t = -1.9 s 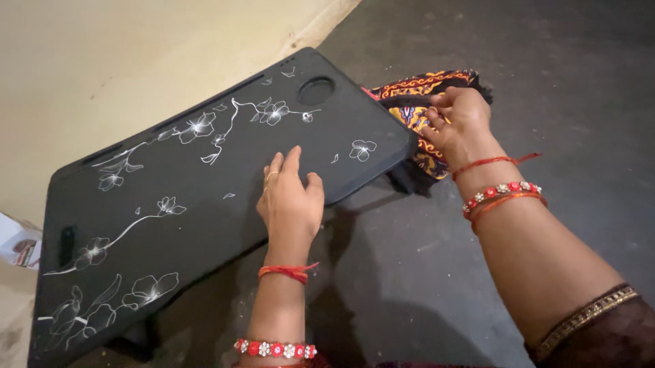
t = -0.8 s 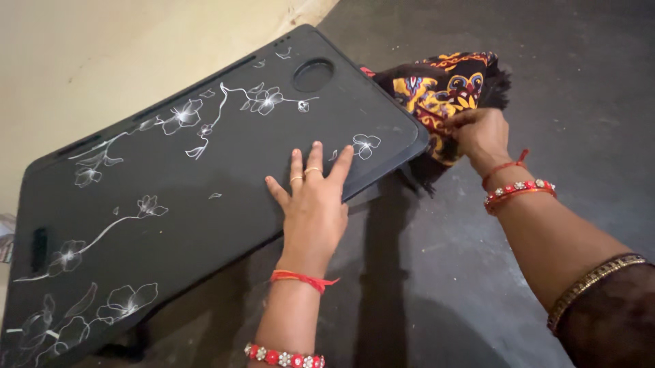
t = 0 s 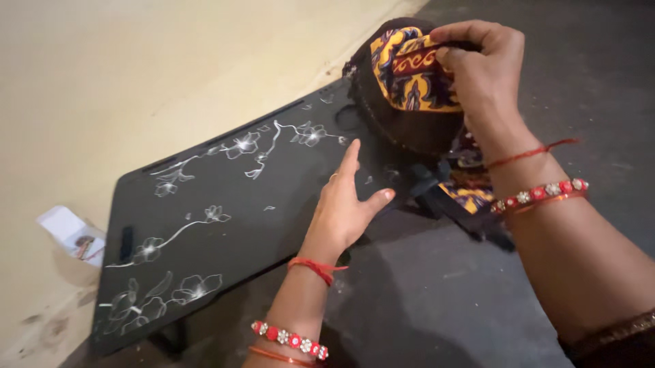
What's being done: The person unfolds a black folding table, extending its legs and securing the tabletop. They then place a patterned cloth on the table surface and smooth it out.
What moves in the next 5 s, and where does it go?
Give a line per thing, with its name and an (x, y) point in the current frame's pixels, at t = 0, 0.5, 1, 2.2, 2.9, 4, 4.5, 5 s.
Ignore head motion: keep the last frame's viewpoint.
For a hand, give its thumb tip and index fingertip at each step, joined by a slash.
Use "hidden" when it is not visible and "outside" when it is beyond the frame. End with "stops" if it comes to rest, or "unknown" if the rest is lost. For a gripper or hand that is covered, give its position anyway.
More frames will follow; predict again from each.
patterned fringed cloth: (430, 123) (389, 129) (357, 170) (361, 195) (395, 153) (370, 188) (387, 156) (345, 176)
left hand: (391, 196)/(351, 139) (303, 215)/(275, 156) (240, 233)/(208, 184) (210, 270)/(186, 226) (215, 274)/(190, 232) (202, 277)/(180, 235) (200, 287)/(172, 239) (201, 285)/(172, 238)
right hand: (440, 51)/(436, 38) (349, 19)/(338, 5) (270, 171)/(248, 135) (248, 248)/(222, 209) (313, 169)/(310, 142) (263, 215)/(245, 187) (300, 160)/(297, 135) (237, 199)/(227, 176)

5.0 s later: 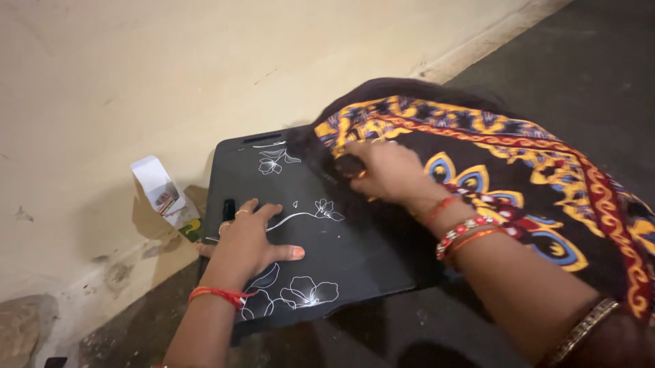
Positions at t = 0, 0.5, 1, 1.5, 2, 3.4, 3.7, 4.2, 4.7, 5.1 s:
patterned fringed cloth: (481, 184) (450, 204) (503, 175) (478, 179) (413, 199) (432, 225) (434, 220) (480, 205) (503, 190) (528, 182)
left hand: (302, 260)/(278, 207) (300, 258)/(273, 206) (298, 257)/(272, 210) (299, 260)/(273, 213) (307, 261)/(252, 188) (236, 179)/(221, 185) (250, 189)/(223, 186) (301, 199)/(270, 175) (314, 214)/(286, 185) (315, 222)/(288, 192)
right hand: (354, 183)/(347, 158) (310, 209)/(301, 181) (398, 165)/(399, 132) (374, 175)/(370, 147) (302, 209)/(288, 184) (300, 269)/(271, 243) (308, 265)/(280, 239) (370, 236)/(347, 207) (413, 219)/(394, 189) (441, 209)/(422, 177)

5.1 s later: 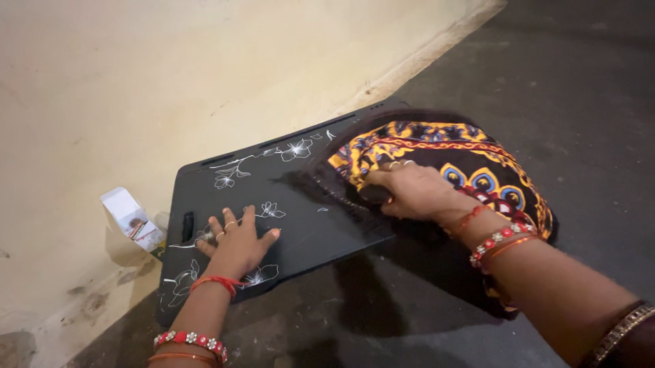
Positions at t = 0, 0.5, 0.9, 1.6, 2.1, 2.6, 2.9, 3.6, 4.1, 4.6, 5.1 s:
patterned fringed cloth: (455, 179) (465, 177) (432, 190) (431, 190) (457, 177) (443, 183) (439, 182) (450, 169) (454, 164) (473, 174) (474, 170)
left hand: (277, 234)/(249, 207) (261, 243)/(234, 220) (259, 243)/(238, 225) (259, 241)/(241, 223) (259, 248)/(243, 225) (291, 292)/(275, 230) (269, 298)/(285, 230) (296, 283)/(307, 225) (318, 288)/(305, 222) (371, 220)/(323, 159) (422, 154)/(406, 127)
right hand: (387, 210)/(368, 183) (410, 195)/(395, 172) (374, 227)/(349, 200) (370, 226)/(349, 202) (403, 191)/(390, 169) (409, 253)/(368, 187) (407, 249)/(361, 197) (430, 229)/(384, 186) (417, 200)/(410, 129) (470, 139)/(447, 120) (458, 138)/(441, 106)

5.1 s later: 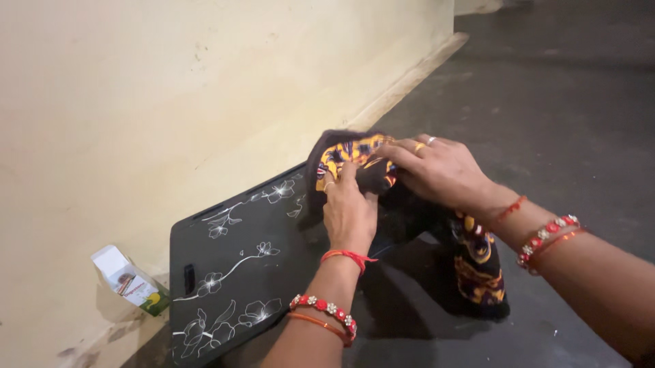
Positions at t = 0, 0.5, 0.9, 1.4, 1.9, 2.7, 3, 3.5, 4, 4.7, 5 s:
patterned fringed cloth: (420, 199) (442, 193) (428, 159) (379, 179) (358, 226) (369, 230) (370, 230) (303, 264) (313, 253) (391, 216) (338, 241)
left hand: (375, 190)/(357, 166) (381, 176)/(357, 164) (379, 136)/(373, 138) (299, 202)/(325, 182) (283, 219)/(311, 206) (217, 290)/(201, 278) (224, 295)/(200, 277) (194, 276)/(193, 275) (196, 273)/(190, 276) (183, 271)/(178, 280) (180, 272)/(179, 282)
right hand: (401, 173)/(380, 148) (460, 166)/(463, 152) (440, 70)/(436, 62) (286, 217)/(265, 159) (321, 282)/(296, 199) (325, 277)/(302, 210) (325, 269)/(303, 208) (266, 321)/(236, 255) (270, 304)/(249, 237) (336, 239)/(326, 182) (284, 284)/(269, 216)

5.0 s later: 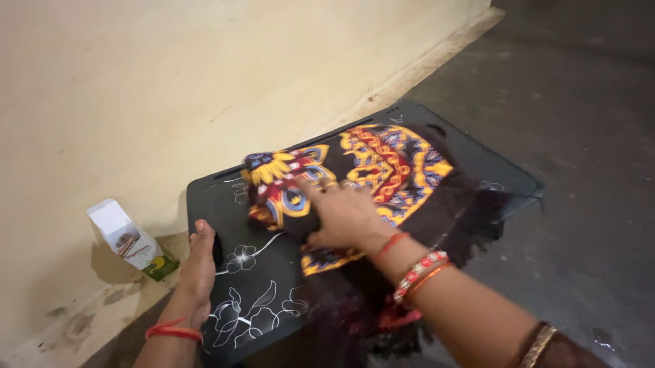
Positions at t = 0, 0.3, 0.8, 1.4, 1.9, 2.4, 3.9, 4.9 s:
patterned fringed cloth: (374, 210) (331, 224) (329, 213) (406, 183) (431, 179) (345, 216) (420, 200) (417, 201)
left hand: (200, 222)/(197, 233) (201, 225)/(212, 224) (215, 236)/(197, 241) (199, 224)/(203, 235) (192, 231)/(188, 238) (164, 235)/(176, 231) (243, 230)/(206, 219) (337, 221)/(280, 196)
right hand: (310, 248)/(299, 174) (275, 266)/(253, 196) (270, 241)/(258, 173) (336, 187)/(335, 130) (359, 185)/(358, 128) (293, 245)/(272, 182) (408, 253)/(365, 186) (411, 255)/(383, 186)

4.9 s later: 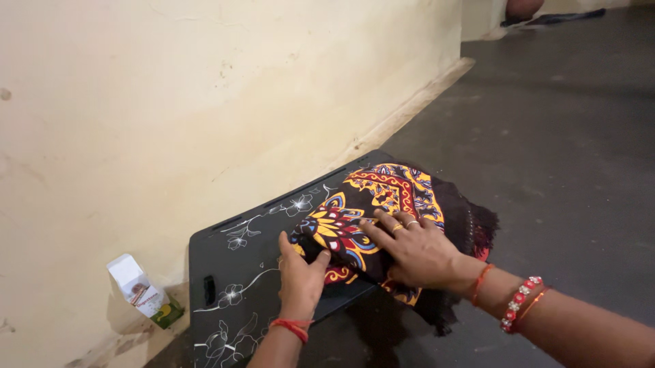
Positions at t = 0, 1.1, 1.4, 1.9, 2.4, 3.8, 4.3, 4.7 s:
patterned fringed cloth: (394, 230) (395, 237) (398, 243) (400, 245) (389, 250) (384, 262) (386, 266) (381, 271)
left hand: (328, 250)/(279, 232) (345, 260)/(324, 220) (354, 253)/(327, 223) (366, 248)/(338, 219) (445, 255)/(379, 194) (334, 242)/(322, 211) (318, 245)/(297, 214) (335, 242)/(301, 198)
right hand: (392, 277)/(364, 218) (448, 212)/(459, 204) (445, 202)/(447, 203) (429, 204)/(426, 208) (403, 180)/(399, 184) (422, 178)/(418, 169) (396, 186)/(389, 181) (384, 198)/(376, 184)

